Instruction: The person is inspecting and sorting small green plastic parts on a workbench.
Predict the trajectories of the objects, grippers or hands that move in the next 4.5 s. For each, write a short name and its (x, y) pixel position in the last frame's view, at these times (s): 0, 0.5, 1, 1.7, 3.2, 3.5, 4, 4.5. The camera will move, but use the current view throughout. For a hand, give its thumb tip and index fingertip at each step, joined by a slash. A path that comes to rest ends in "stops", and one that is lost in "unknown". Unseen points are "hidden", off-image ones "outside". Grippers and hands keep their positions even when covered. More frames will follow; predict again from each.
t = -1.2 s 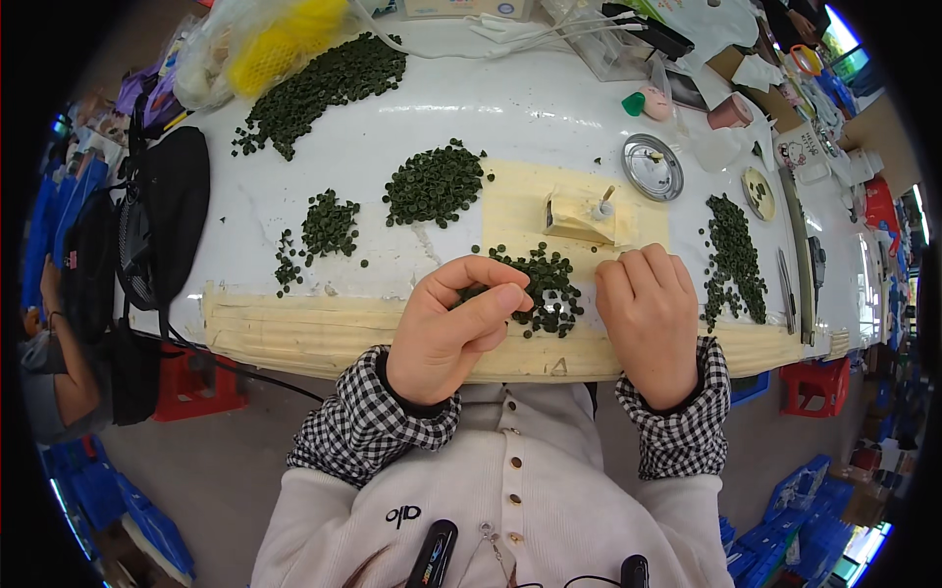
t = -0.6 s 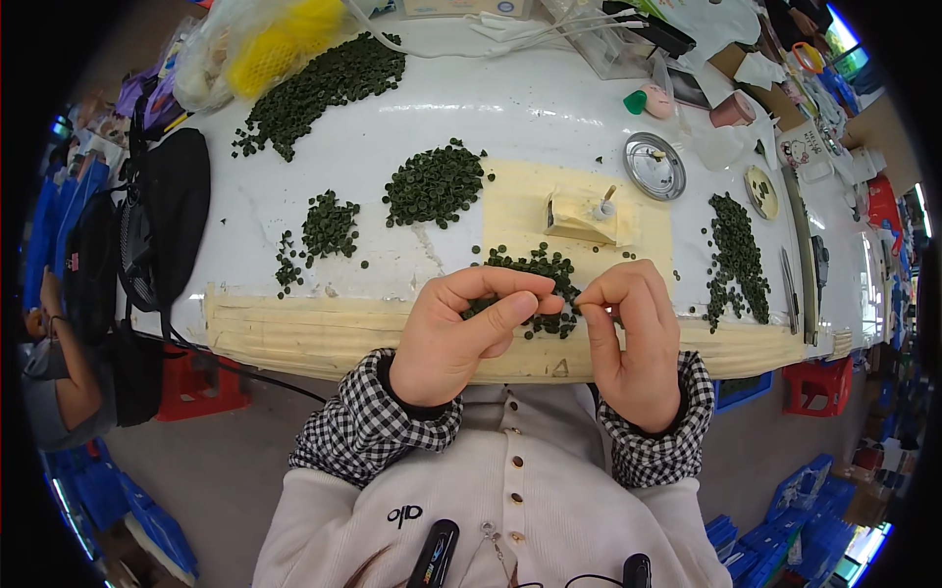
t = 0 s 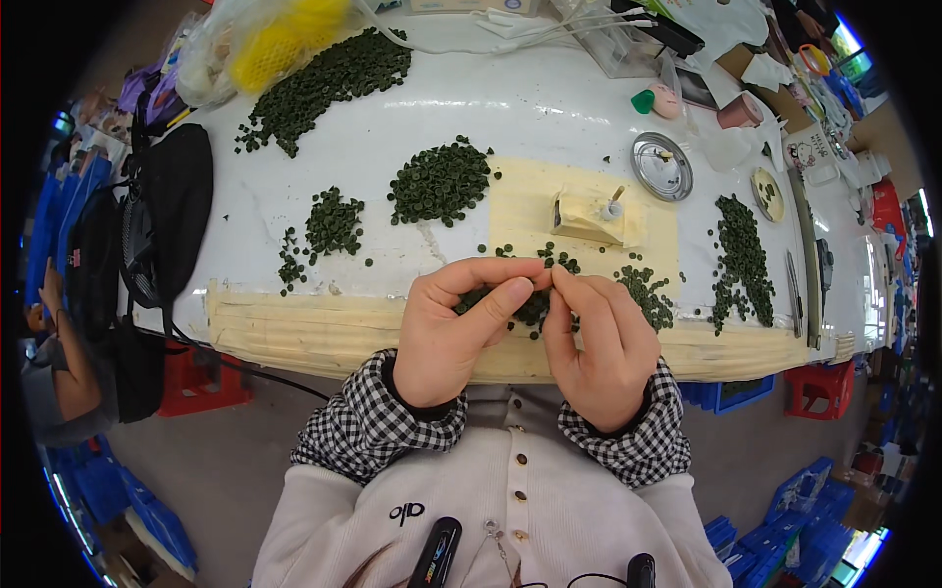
small green plastic insert: (567, 300) (555, 295) (531, 295) (550, 303) (550, 299) (553, 302) stops
small round dark green plastic cap: (554, 295) (549, 297) (528, 297) (548, 306) stops
left hand: (520, 287)/(534, 266) (522, 293)/(535, 290) (510, 284)/(528, 296) (533, 308)/(543, 310) (531, 304)/(539, 312) (532, 308)/(543, 307) (535, 316)/(540, 313) (536, 313)/(543, 304)
right hand: (559, 295)/(569, 276) (570, 307)/(580, 292) (547, 317)/(551, 299) (564, 318)/(567, 304) (548, 320)/(564, 309) (555, 321)/(569, 306) (565, 322)/(562, 302) (562, 316)/(559, 296)

